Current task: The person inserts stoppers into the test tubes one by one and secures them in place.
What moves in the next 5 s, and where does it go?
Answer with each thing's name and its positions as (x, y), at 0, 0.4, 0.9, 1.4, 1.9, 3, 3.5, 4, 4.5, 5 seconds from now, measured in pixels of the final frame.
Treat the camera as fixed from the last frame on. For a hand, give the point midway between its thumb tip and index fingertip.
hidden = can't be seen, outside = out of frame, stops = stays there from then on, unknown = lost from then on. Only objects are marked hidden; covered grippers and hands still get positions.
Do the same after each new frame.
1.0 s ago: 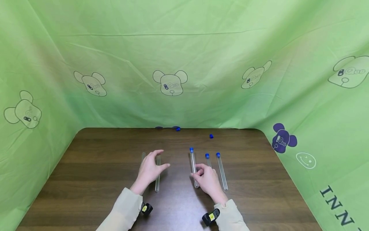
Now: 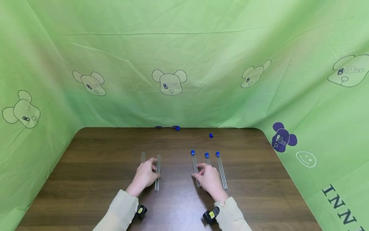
clear test tube: (158, 173) (159, 174) (161, 174) (161, 173) (162, 171) (166, 168) (167, 167) (168, 167) (172, 165) (174, 167)
left hand: (168, 168) (169, 171) (170, 173) (171, 174) (172, 172) (176, 170) (178, 169) (180, 170) (184, 169) (185, 170)
right hand: (205, 170) (205, 171) (206, 171) (208, 166) (213, 158) (222, 145) (224, 141) (225, 138) (222, 136) (219, 136)

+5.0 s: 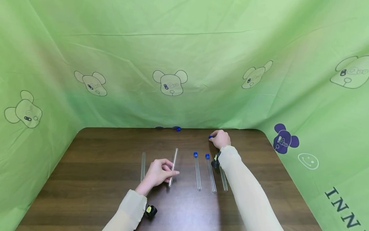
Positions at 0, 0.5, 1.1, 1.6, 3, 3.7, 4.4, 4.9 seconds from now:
small blue stopper: (210, 137) (210, 137) (209, 134) (205, 131) (193, 129) (187, 136) (183, 143) (181, 146)
right hand: (220, 137) (221, 138) (220, 136) (215, 132) (202, 129) (197, 133) (192, 140) (191, 143)

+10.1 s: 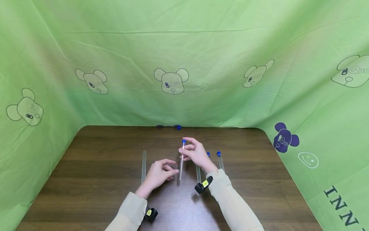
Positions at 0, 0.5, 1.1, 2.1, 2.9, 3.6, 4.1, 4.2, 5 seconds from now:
clear test tube: (182, 162) (182, 164) (184, 165) (183, 167) (184, 169) stops
small blue stopper: (184, 141) (184, 143) (184, 144) (183, 147) (183, 151) stops
left hand: (187, 166) (182, 163) (178, 162) (168, 157) (157, 160) (156, 163) stops
right hand: (192, 144) (192, 146) (192, 148) (192, 151) (191, 154) stops

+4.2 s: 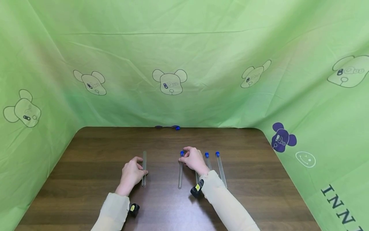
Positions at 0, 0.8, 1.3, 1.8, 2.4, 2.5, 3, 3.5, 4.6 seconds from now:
clear test tube: (144, 169) (146, 168) (145, 167) (147, 166) (148, 160) (149, 158) (153, 157) (158, 160) (157, 162)
left hand: (155, 166) (155, 166) (155, 166) (156, 166) (159, 159) (160, 157) (163, 156) (168, 159) (168, 161)
right hand: (191, 154) (190, 155) (190, 153) (191, 147) (191, 145) (192, 146) (192, 139) (190, 133) (188, 131)

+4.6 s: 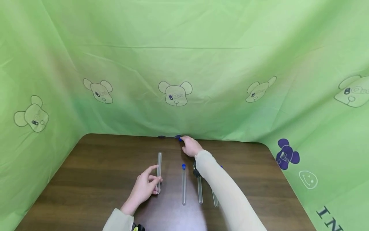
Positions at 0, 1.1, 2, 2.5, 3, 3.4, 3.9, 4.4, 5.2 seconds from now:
clear test tube: (159, 173) (159, 173) (160, 173) (162, 173) (163, 172) (164, 172) (166, 171) (169, 172) (172, 174)
small blue stopper: (180, 139) (176, 149) (176, 147) (177, 146) (179, 143) (178, 145) (177, 144) (178, 144) (176, 146)
left hand: (169, 171) (169, 171) (171, 172) (172, 171) (174, 171) (175, 170) (177, 170) (179, 172) (182, 173)
right hand: (191, 142) (185, 149) (184, 148) (184, 146) (186, 143) (186, 145) stops

